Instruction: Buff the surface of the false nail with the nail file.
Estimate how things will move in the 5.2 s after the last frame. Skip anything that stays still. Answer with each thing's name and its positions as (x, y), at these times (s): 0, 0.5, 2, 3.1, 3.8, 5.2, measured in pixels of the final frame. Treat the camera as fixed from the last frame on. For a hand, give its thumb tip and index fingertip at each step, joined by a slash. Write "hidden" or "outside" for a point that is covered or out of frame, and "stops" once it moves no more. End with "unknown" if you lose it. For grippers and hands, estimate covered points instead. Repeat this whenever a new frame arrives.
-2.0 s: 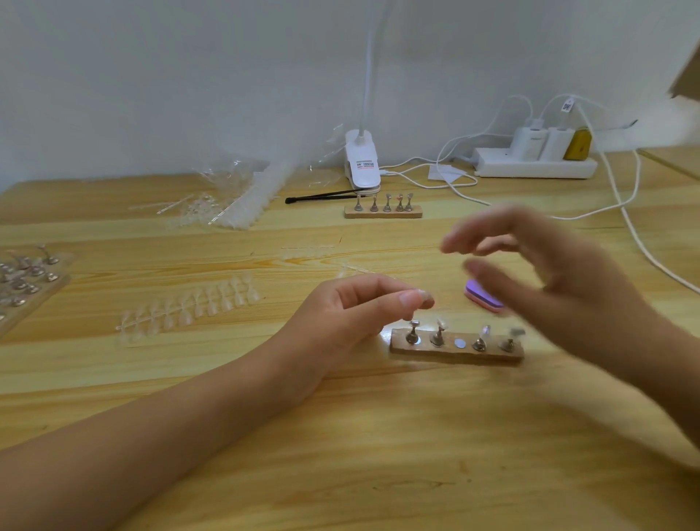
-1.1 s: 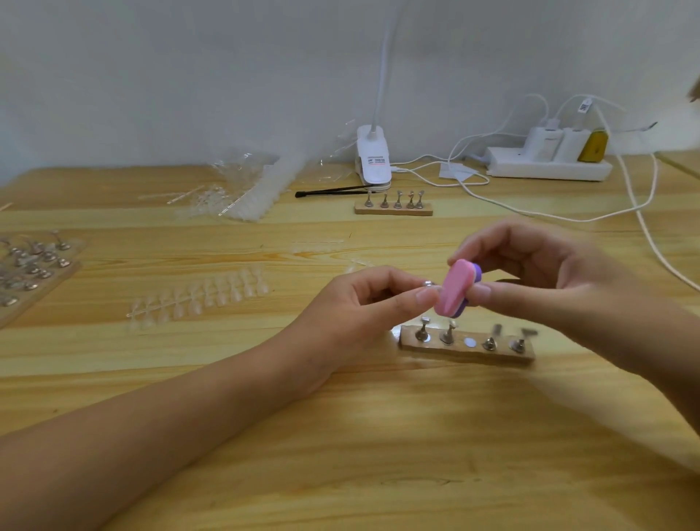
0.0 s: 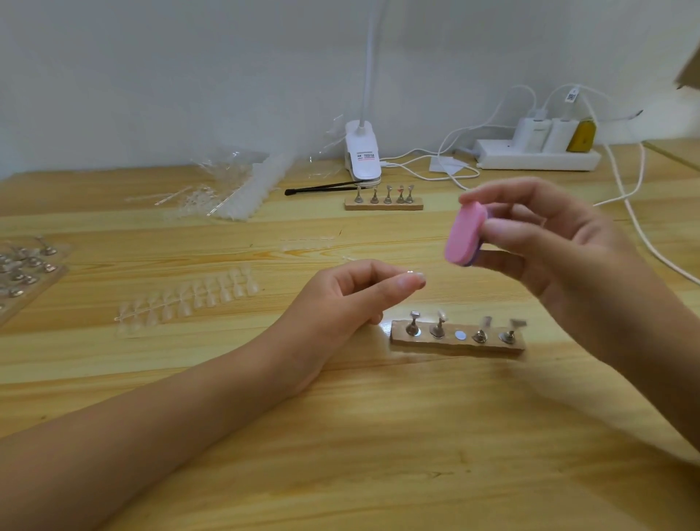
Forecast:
pink and purple nail buffer: (466, 233) (442, 279) (444, 315) (447, 279) (425, 300) (458, 366)
left hand: (423, 283)/(428, 292) (423, 287)/(430, 294) (428, 289)/(435, 303) (429, 294)/(434, 306) (418, 281)/(420, 302) (410, 271)/(412, 289)
right hand: (484, 230)/(464, 205) (451, 275)/(421, 252) (444, 298)/(426, 289) (459, 268)/(448, 256) (437, 295)/(431, 272) (438, 294)/(433, 285)

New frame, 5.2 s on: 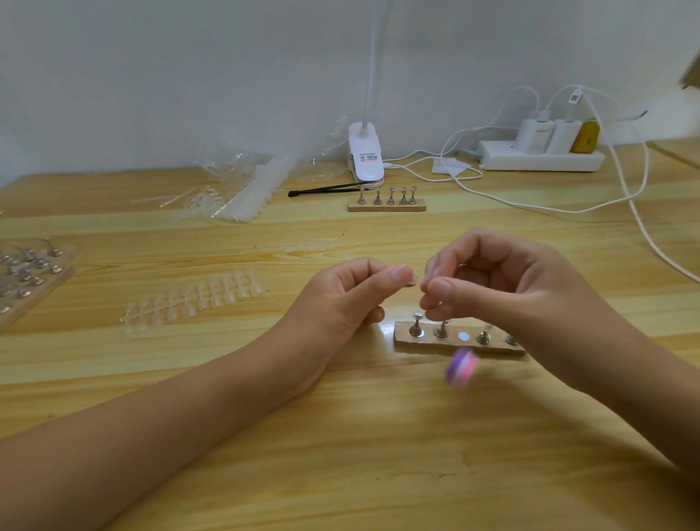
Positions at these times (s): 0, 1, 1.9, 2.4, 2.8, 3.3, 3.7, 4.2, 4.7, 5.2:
pink and purple nail buffer: (462, 367) (450, 272) (427, 283) (420, 302) (431, 274) (426, 294) (425, 283) (416, 293) (412, 293) (436, 287)
false nail on metal stand: (411, 282) (397, 263) hidden hidden hidden (413, 277) hidden hidden hidden hidden
left hand: (413, 272)/(415, 290) (392, 253)/(408, 270) (418, 274)/(418, 285) (412, 276)/(421, 289) (412, 273)/(419, 288) (414, 271)/(422, 283) (413, 271)/(415, 296) (413, 272)/(415, 290) (413, 270)/(415, 295) (432, 285)/(425, 296)
right hand: (441, 295)/(437, 286) (457, 261)/(427, 238) (444, 280)/(425, 256) (435, 302)/(431, 279) (445, 278)/(441, 258) (441, 289)/(438, 270) (443, 281)/(432, 261) (432, 291)/(430, 271) (433, 296)/(432, 274) (448, 274)/(425, 257)

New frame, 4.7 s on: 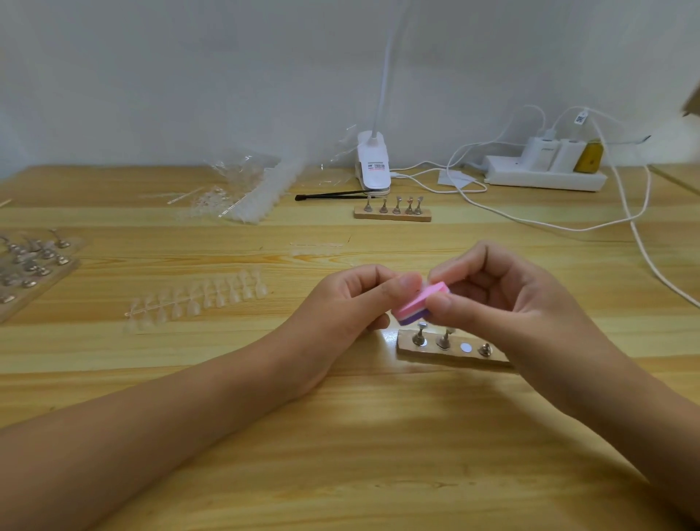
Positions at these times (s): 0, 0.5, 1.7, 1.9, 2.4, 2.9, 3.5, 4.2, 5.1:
pink and purple nail buffer: (421, 303) (447, 298) (461, 316) (453, 324) (444, 287) (506, 285) stops
false nail on metal stand: hidden hidden hidden hidden hidden (438, 301) (450, 295) (472, 333) (467, 350)
left hand: (422, 280)/(421, 305) (439, 296)/(431, 306) (441, 308)/(447, 319) (441, 295)/(447, 312) (425, 283)/(430, 300) (432, 294)/(453, 301) (440, 294)/(453, 315) (419, 274)/(452, 310) (413, 279)/(433, 307)
right hand: (441, 306)/(440, 285) (457, 286)/(434, 268) (459, 298)/(437, 287) (451, 308)/(439, 297) (461, 280)/(463, 266) (488, 284)/(478, 265) (445, 319)/(446, 309) (467, 347)/(461, 333) (476, 368)/(476, 342)

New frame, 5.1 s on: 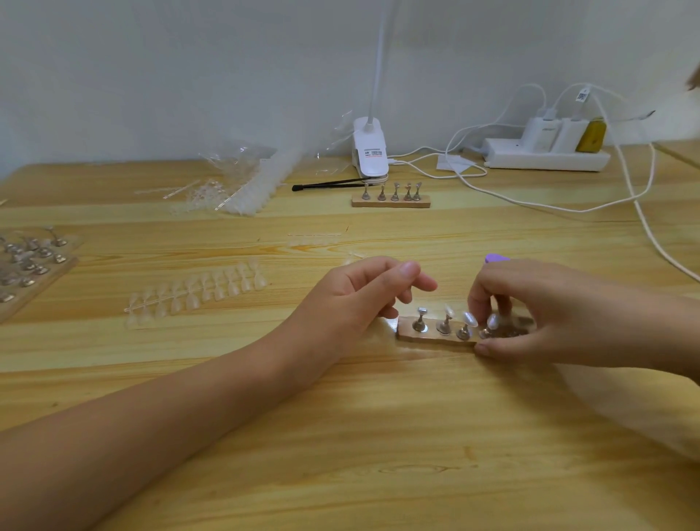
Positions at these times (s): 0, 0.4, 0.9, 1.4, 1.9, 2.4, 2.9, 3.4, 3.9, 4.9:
pink and purple nail buffer: (497, 259) (497, 259) (497, 259) (497, 259) (503, 263) (506, 265) (447, 276) (452, 267) (445, 262) (450, 290)
false nail on metal stand: (490, 326) (489, 322) (490, 318) (476, 257) (439, 286) (432, 281) (429, 279) (431, 281) (423, 271) hidden
left hand: (411, 264)/(432, 292) (417, 275)/(442, 294) (418, 278)/(443, 296) (421, 274)/(443, 284) (437, 285)/(447, 297) (440, 288)/(436, 294) (429, 286)/(428, 293) (439, 286)/(427, 297) (430, 276)/(420, 294) (431, 294)/(423, 307)
right hand: (476, 353)/(477, 326) (477, 339)/(473, 333) (476, 333)/(475, 335) (463, 274)/(467, 250) (437, 291)/(434, 288) (487, 279)/(483, 250) (452, 291)/(448, 261) (469, 277)/(459, 252) (458, 275)/(453, 250) (452, 275)/(421, 265)

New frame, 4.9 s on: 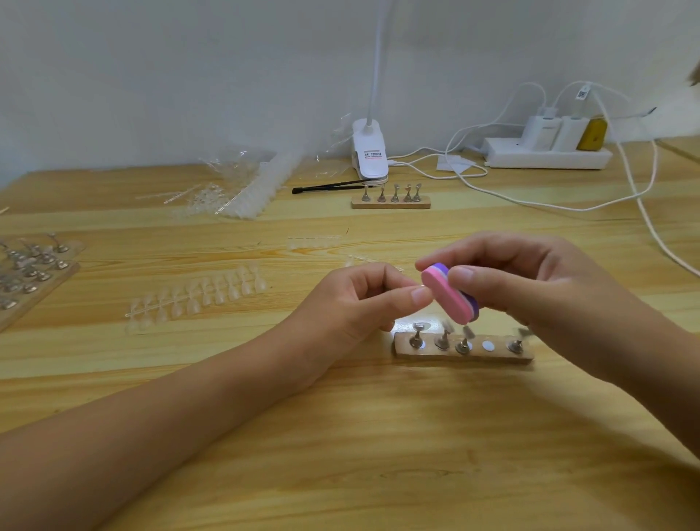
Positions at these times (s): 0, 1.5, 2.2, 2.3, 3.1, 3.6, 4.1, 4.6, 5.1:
pink and purple nail buffer: (450, 292) (453, 307) (451, 274) (464, 258) (465, 310) (450, 292) (450, 260) (449, 260) hidden
false nail on metal stand: hidden hidden (428, 299) (431, 302) (428, 298) (424, 296) (438, 311) (440, 317) (440, 294)
left hand: (431, 296)/(423, 309) (440, 300)/(422, 307) (449, 318)/(432, 320) (448, 317)/(439, 320) (437, 308)/(430, 317) (439, 313)/(428, 318) (446, 330)/(439, 330) (457, 338)/(441, 333) (439, 302)/(429, 325)
right hand: (452, 277)/(421, 267) (448, 300)/(441, 281) (446, 276)/(440, 256) (465, 258)/(462, 234) (459, 297)/(439, 290) (443, 278)/(428, 272) (463, 251)/(444, 238) (462, 252)/(438, 230) (473, 272)/(462, 250)

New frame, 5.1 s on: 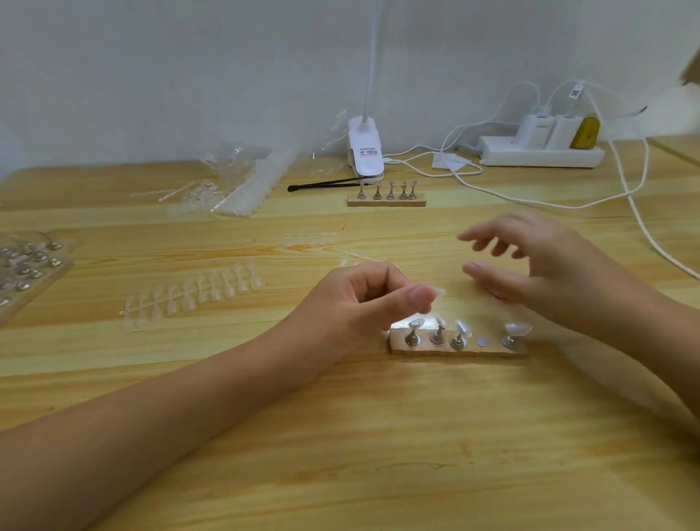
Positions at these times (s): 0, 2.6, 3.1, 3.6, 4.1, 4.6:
false nail on metal stand: (435, 291) (485, 341) stops
false nail on metal stand: (512, 336) hidden hidden hidden (519, 313) (455, 263)

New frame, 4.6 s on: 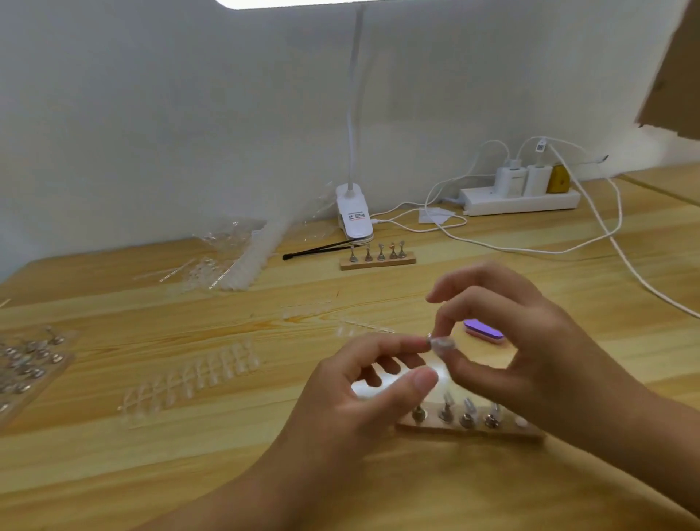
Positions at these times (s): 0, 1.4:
pink and purple nail buffer: (485, 330) (426, 348)
false nail on metal stand: (440, 344) (409, 342)
left hand: (432, 384)/(439, 346) (407, 353)/(422, 338)
right hand: (436, 351)/(438, 343) (432, 356)/(418, 326)

